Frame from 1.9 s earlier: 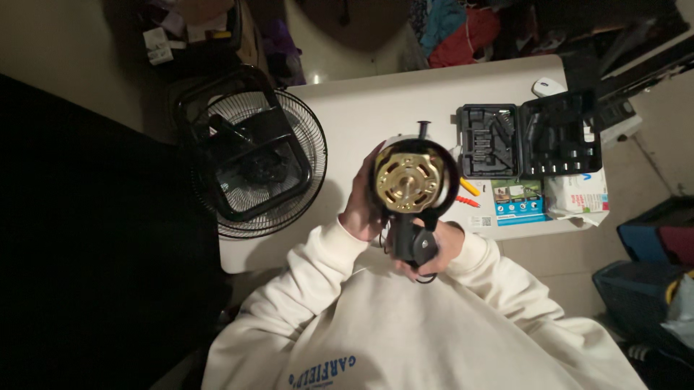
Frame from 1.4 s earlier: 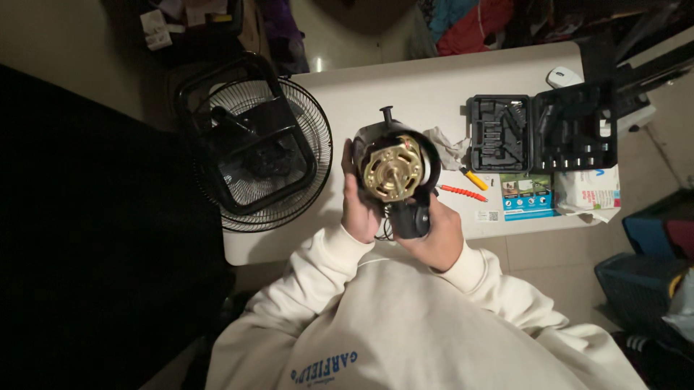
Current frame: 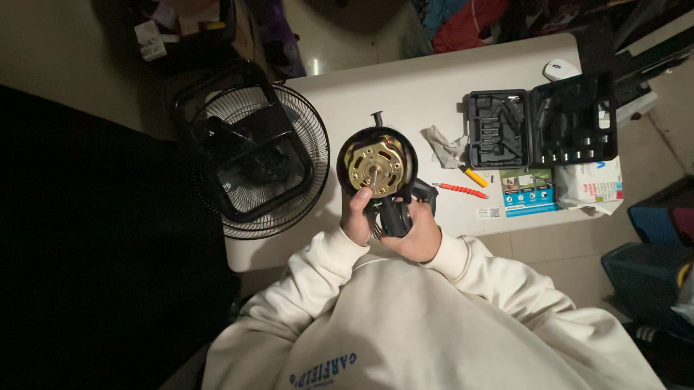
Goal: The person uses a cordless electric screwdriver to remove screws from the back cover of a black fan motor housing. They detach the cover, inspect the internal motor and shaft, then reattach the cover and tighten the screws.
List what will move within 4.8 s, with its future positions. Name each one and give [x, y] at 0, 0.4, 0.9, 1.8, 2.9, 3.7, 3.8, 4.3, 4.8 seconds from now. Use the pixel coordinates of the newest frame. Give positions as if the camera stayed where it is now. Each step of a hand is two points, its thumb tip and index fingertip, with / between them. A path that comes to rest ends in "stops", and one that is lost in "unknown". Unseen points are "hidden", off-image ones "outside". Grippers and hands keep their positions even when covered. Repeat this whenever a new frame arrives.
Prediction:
black fan motor housing with shaft: [377, 165] [366, 161] [366, 166] [392, 206] [422, 247] [423, 241] [429, 240] [499, 213] [468, 226]
small round black knob: hidden hidden hidden hidden [359, 191] [359, 191] [359, 191] [359, 191] [379, 168]
left hand: [368, 186]/[384, 166] [354, 189]/[331, 145] [358, 200]/[325, 148] [389, 263]/[347, 188] [419, 277]/[389, 193] [427, 268]/[392, 182] [409, 273]/[387, 174] [366, 203]/[364, 177] [384, 177]/[380, 156]
right hand: [381, 235]/[386, 208] [386, 223]/[402, 188] [383, 233]/[383, 189] [386, 263]/[376, 221] [445, 253]/[426, 193] [445, 252]/[410, 183] [453, 238]/[412, 172] [489, 178]/[446, 151] [477, 179]/[446, 160]

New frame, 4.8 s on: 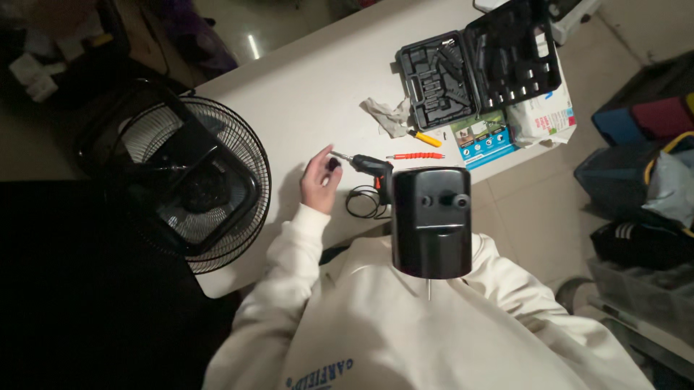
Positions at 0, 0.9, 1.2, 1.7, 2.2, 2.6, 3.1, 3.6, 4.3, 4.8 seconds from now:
black fan motor housing with shaft: [432, 222] [388, 254] [377, 253] [382, 245] [382, 239] [381, 230] [379, 219] [381, 230] [345, 210] [311, 198]
small round black knob: [333, 164] [327, 243] [313, 250] [313, 269] [315, 261] [310, 242] [309, 236] [304, 245] hidden hidden
left hand: [342, 170]/[332, 149] [322, 243]/[319, 234] [304, 250]/[300, 239] [313, 273]/[314, 249] [315, 268]/[318, 248] [306, 243]/[308, 222] [301, 244]/[305, 221] [312, 243]/[305, 226] [284, 197]/[286, 187] [242, 177]/[266, 156]
right hand: [431, 172]/[396, 151] [383, 228]/[355, 222] [396, 218]/[360, 220] [398, 247]/[370, 240] [390, 272]/[373, 249] [394, 278]/[381, 261] [403, 276]/[395, 267] [404, 284]/[388, 266] [372, 255]/[353, 224] [346, 230]/[347, 187]

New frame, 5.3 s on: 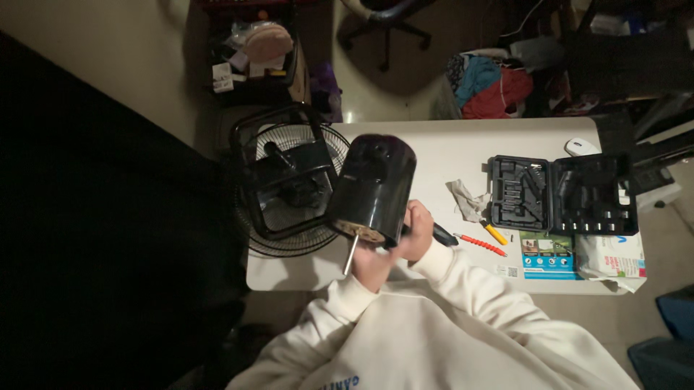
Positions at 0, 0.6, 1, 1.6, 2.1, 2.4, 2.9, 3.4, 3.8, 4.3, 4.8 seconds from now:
black fan motor housing with shaft: [371, 190] [365, 220] [406, 218] [400, 209] [383, 212] [387, 212] [384, 204] [386, 209] [381, 235] [386, 225] [394, 232]
small round black knob: hidden [384, 188] [396, 199] [421, 220] [404, 239] [416, 244] [416, 233] [432, 237] [440, 249] [436, 256] [435, 279]
left hand: [395, 237]/[378, 214] [347, 246]/[327, 211] [361, 246]/[336, 201] [398, 248]/[387, 211] [381, 244]/[373, 196] [392, 249]/[377, 193] [392, 239]/[362, 184] [410, 249]/[399, 220] [410, 271]/[403, 232] [411, 266]/[396, 225] [409, 287]/[404, 215]
right hand: [382, 223]/[400, 203] [457, 235]/[467, 169] [422, 259]/[442, 165] [387, 244]/[433, 219] [412, 256]/[416, 196] [419, 255]/[419, 191] [418, 249]/[427, 225] [420, 245]/[441, 233] [425, 256]/[449, 245] [428, 259]/[444, 250] [447, 302]/[454, 202]

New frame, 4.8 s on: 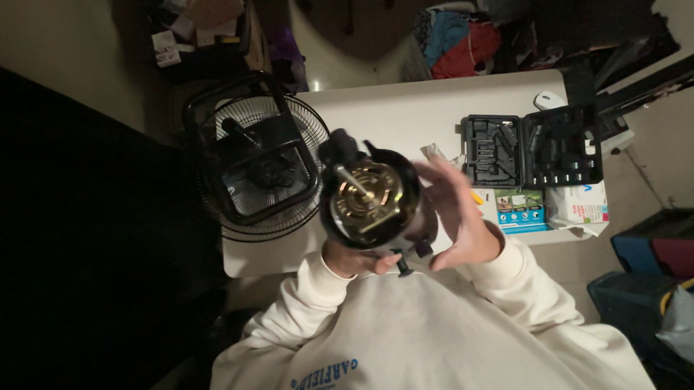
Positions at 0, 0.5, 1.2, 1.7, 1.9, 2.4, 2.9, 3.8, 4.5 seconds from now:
black fan motor housing with shaft: [376, 204] [409, 239] [386, 249] [379, 177] [387, 177] [381, 183] [393, 182] [392, 190] [396, 191]
small round black knob: [423, 248] hidden hidden [340, 179] [344, 183] hidden hidden [329, 186] [339, 198]
left hand: [396, 259]/[385, 185] [392, 290]/[376, 196] [383, 273]/[394, 202] [293, 187]/[300, 158] [347, 206]/[329, 171] [383, 229]/[314, 169] [401, 231]/[338, 174] [394, 232]/[334, 186] [343, 225]/[340, 183]
right hand: [437, 270]/[437, 166] [490, 264]/[436, 176] [437, 233]/[401, 194] [427, 193]/[402, 185] [432, 197]/[411, 175] [431, 216]/[419, 187] [440, 222]/[432, 187] [436, 238]/[447, 194] [445, 226]/[444, 191]

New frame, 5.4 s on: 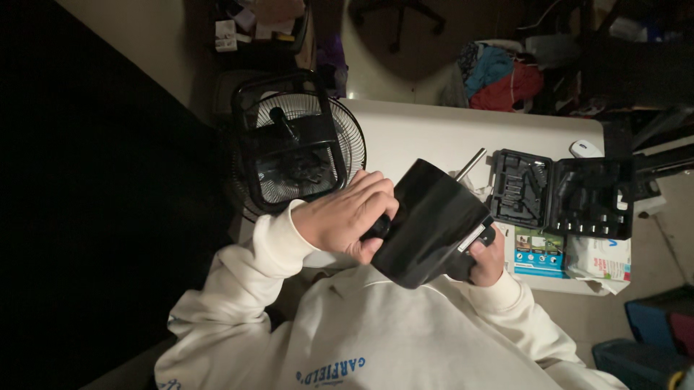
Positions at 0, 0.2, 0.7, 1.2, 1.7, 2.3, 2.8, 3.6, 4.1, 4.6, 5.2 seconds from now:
black fan motor housing with shaft: [428, 223] [428, 223] [430, 222] [458, 254] [475, 261] [464, 256] [451, 244] [428, 213] [430, 227] [433, 231] [437, 237]
small round black knob: [378, 226] [379, 223] [382, 223] hidden hidden hidden hidden [385, 214] [389, 225] [392, 221] [392, 235]
left hand: [381, 245]/[382, 215] [385, 245]/[387, 211] [386, 240]/[376, 213] [426, 288]/[412, 259] [438, 299]/[427, 260] [431, 283]/[416, 254] [423, 264]/[400, 247] [379, 229]/[405, 208] [380, 239]/[397, 218] [383, 235]/[400, 209] [391, 254]/[416, 222]
right hand: [476, 242]/[458, 207] [479, 246]/[460, 210] [486, 250]/[472, 218] [461, 246]/[461, 227] [463, 250]/[461, 232] [465, 241]/[465, 224] [467, 235]/[467, 218] [452, 246]/[454, 215] [459, 254]/[466, 209] [465, 265]/[468, 207] [460, 267]/[498, 190]

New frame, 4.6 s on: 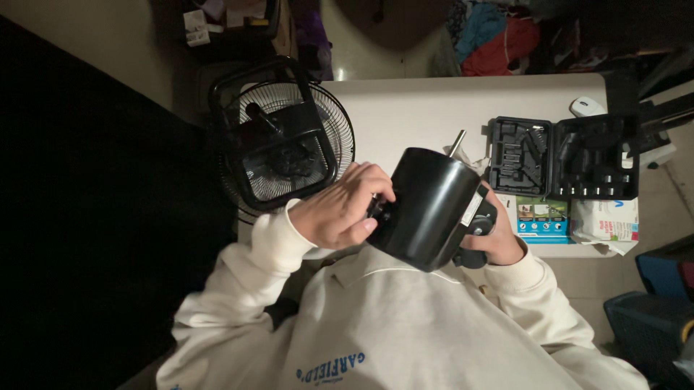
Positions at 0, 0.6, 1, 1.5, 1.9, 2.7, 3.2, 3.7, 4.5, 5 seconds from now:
black fan motor housing with shaft: [426, 209] [429, 217] [441, 226] [440, 225] [437, 217] [431, 217] [435, 208] [434, 205] stops
small round black knob: [377, 208] [377, 225] [379, 228] [382, 231] [381, 225] [379, 224] [381, 215] [359, 195] [374, 202] [374, 205]
left hand: [369, 224]/[383, 195] [378, 244]/[400, 209] [392, 259]/[417, 228] [387, 254]/[395, 224] [375, 244]/[386, 217] [374, 241]/[381, 224] [371, 214]/[382, 206] [347, 189]/[356, 184] [363, 199]/[372, 196] [365, 205]/[370, 205]
right hand: [462, 240]/[461, 179] [454, 246]/[490, 158] [479, 251]/[477, 190] [479, 251]/[479, 192] [474, 245]/[480, 187] [466, 245]/[479, 187] [468, 242]/[491, 184] [472, 234]/[476, 187] stops

